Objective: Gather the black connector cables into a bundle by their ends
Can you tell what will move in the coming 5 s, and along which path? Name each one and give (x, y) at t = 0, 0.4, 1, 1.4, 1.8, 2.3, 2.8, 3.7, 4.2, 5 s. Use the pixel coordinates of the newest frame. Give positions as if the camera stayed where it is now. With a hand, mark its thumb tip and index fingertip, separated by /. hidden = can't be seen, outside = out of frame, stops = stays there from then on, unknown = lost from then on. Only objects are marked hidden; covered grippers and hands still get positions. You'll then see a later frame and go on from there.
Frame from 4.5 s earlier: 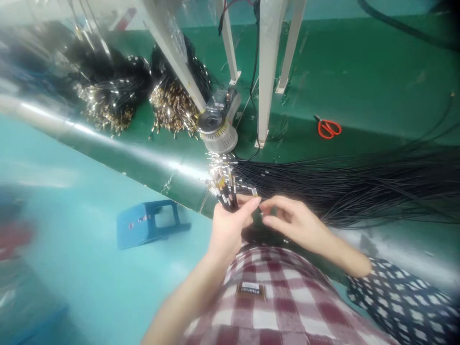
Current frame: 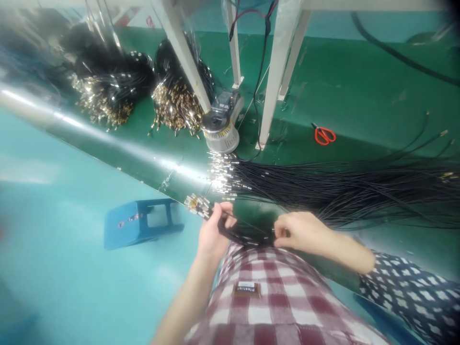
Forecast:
bundle of black connector cables: (214, 217) (209, 223) (216, 203) (236, 203) (233, 201) (225, 203) (214, 213) (230, 197) (224, 198) (211, 208)
single black connector cable: hidden hidden (267, 207) (274, 213) (267, 204) (258, 211) hidden hidden hidden hidden
single black connector cable: hidden hidden hidden hidden hidden hidden hidden (268, 216) (259, 208) hidden
left hand: (221, 202)/(230, 208) (220, 212)/(224, 222) (230, 193)/(237, 192) (260, 200)/(261, 197) (255, 197)/(261, 198) (240, 196)/(250, 200) (222, 201)/(229, 218) (251, 190)/(256, 194) (244, 189)/(250, 191) (219, 197)/(225, 215)
right hand: (276, 242)/(281, 243) (262, 192)/(264, 191) (290, 230)/(295, 233) (289, 235)/(296, 240) (271, 219)/(272, 221) (263, 228)/(266, 236) (259, 192)/(263, 192) (283, 230)/(285, 236) (267, 222)/(273, 233) (252, 186)/(255, 188)

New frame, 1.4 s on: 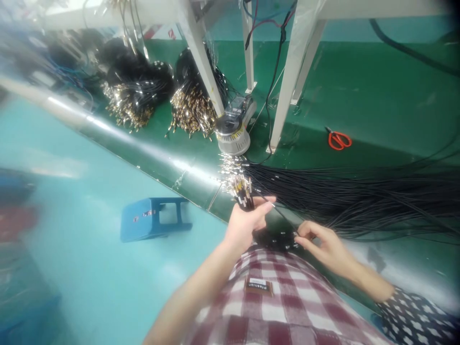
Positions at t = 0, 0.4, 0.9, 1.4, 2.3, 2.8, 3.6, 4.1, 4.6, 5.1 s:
bundle of black connector cables: (246, 202) (243, 200) (235, 202) (224, 211) (240, 196) (234, 197) (221, 205) (226, 191) (232, 192) (229, 194)
single black connector cable: (283, 215) (277, 205) (267, 212) hidden hidden hidden hidden hidden hidden hidden
single black connector cable: hidden hidden hidden hidden (277, 218) (268, 209) hidden hidden hidden hidden
single black connector cable: hidden hidden hidden hidden hidden hidden hidden (280, 208) (280, 216) (280, 220)
left hand: (269, 200)/(270, 198) (265, 197)/(270, 198) (250, 195)/(259, 201) (232, 200)/(239, 217) (261, 190)/(265, 194) (254, 189)/(260, 191) (229, 196)/(234, 213) (241, 183)/(245, 180) (253, 186)/(258, 181) (253, 188)/(257, 188)
right hand: (298, 238)/(305, 244) (280, 220)/(281, 223) (272, 229)/(274, 237) (268, 194)/(272, 194) (292, 232)/(294, 238) (276, 223)/(281, 234) (262, 187)/(264, 190) (302, 233)/(304, 241) (310, 254)/(314, 263) (308, 257)/(310, 263)

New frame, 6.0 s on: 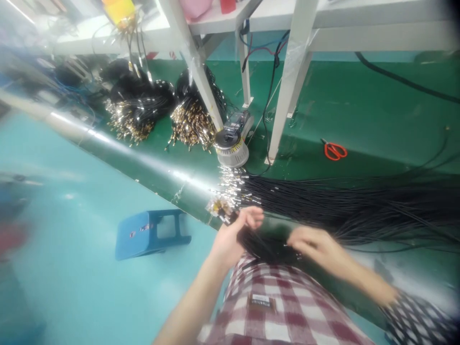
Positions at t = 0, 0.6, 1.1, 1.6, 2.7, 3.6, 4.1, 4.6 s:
bundle of black connector cables: (232, 218) (224, 223) (253, 204) (254, 204) (253, 193) (263, 196) (270, 203) (211, 239)
single black connector cable: hidden (271, 207) (284, 213) (272, 209) hidden hidden hidden hidden
left hand: (248, 210)/(252, 223) (241, 214)/(242, 223) (279, 211)/(279, 207) (280, 207)/(271, 215) (280, 194)/(274, 199) (289, 199)/(290, 199) (286, 198)/(273, 225) (226, 221)/(217, 246)
right hand: (289, 241)/(288, 247) (277, 214)/(276, 213) (284, 222)/(281, 225) (275, 222)/(279, 225) (299, 230)/(296, 247) (287, 213)/(287, 230) (306, 225)/(307, 230) (324, 231)/(304, 222)

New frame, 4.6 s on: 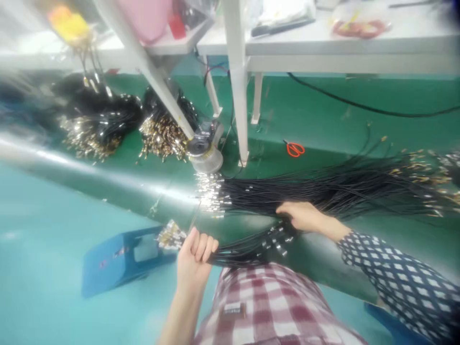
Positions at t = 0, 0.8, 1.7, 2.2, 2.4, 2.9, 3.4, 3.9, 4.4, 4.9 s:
bundle of black connector cables: (187, 244) (195, 247) (211, 213) (208, 211) (207, 212) (217, 210) (217, 216) (200, 217) (203, 221) (210, 212)
single black connector cable: hidden (226, 215) (248, 211) (241, 207) (233, 207) (237, 209) hidden hidden hidden hidden
single black connector cable: hidden hidden hidden hidden hidden hidden hidden hidden (253, 185) (234, 209)
left hand: (201, 225)/(194, 250) (206, 236)/(200, 260) (230, 211)/(230, 211) (230, 210)/(227, 208) (228, 210)/(226, 202) (236, 206)/(237, 207) (236, 211)/(235, 216) (210, 212)/(212, 224) (221, 215)/(223, 210) (231, 207)/(233, 209)
right hand: (293, 220)/(277, 216) (224, 221)/(220, 220) (263, 215)/(262, 214) (253, 215)/(248, 208) (239, 211)/(238, 217) (240, 214)/(240, 223) (265, 220)/(260, 212) (289, 218)/(281, 214) (258, 192)/(260, 197) (238, 222)/(241, 223)

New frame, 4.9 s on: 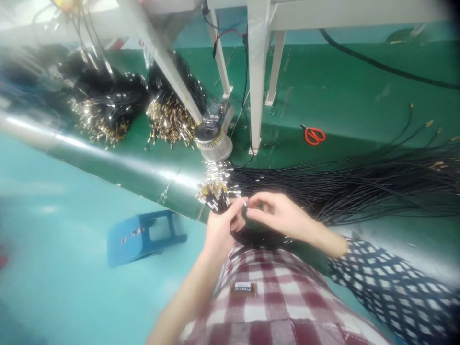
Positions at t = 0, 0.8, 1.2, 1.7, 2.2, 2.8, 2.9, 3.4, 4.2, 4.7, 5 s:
bundle of black connector cables: (220, 205) (221, 208) (211, 216) (206, 215) (207, 205) (209, 205) (209, 206) (214, 211) (206, 213) (200, 225) (170, 259)
single black connector cable: hidden hidden hidden (270, 192) (266, 217) (264, 221) (264, 225) (239, 214) hidden hidden hidden
left hand: (242, 200)/(244, 202) (243, 205)/(245, 199) (224, 206)/(228, 217) (220, 208)/(220, 221) (223, 196)/(229, 190) (228, 198)/(234, 192) (228, 198)/(236, 196) (235, 203)/(241, 202) (217, 202)/(223, 213) (211, 214)/(207, 240) (179, 257)/(178, 287)
right hand: (250, 216)/(252, 217) (245, 216)/(250, 229) (255, 189)/(256, 188) (277, 194)/(272, 194) (294, 236)/(285, 232) (298, 248)/(289, 241) (300, 252)/(290, 244) (242, 217)/(245, 225) (253, 239)/(262, 251) (245, 195)/(249, 196) (248, 198)/(250, 196)

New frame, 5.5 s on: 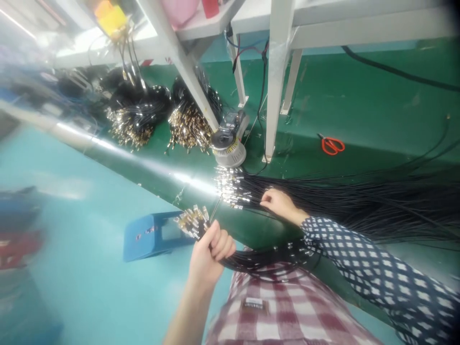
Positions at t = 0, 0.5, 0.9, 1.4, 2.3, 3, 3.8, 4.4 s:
bundle of black connector cables: (206, 233) (216, 207) (220, 204) (214, 208) (185, 246) (208, 225) (217, 218) (217, 219)
single black connector cable: (260, 203) (273, 207) (259, 207) (255, 207) hidden hidden hidden hidden
single black connector cable: hidden hidden hidden hidden hidden (254, 206) (251, 233) (243, 232)
left hand: (216, 222)/(212, 247) (236, 202)/(236, 192) (244, 200)/(245, 200) (236, 203)/(238, 200) (214, 230)/(212, 256) (225, 218)/(227, 216) (239, 215)/(242, 215) (237, 215)/(242, 213)
right hand: (262, 203)/(264, 204) (291, 225)/(295, 227) (265, 217)/(265, 214) (270, 222)/(267, 215) (303, 209)/(305, 222) (257, 208)/(257, 210) (260, 250)/(263, 259) (249, 236)/(254, 244)

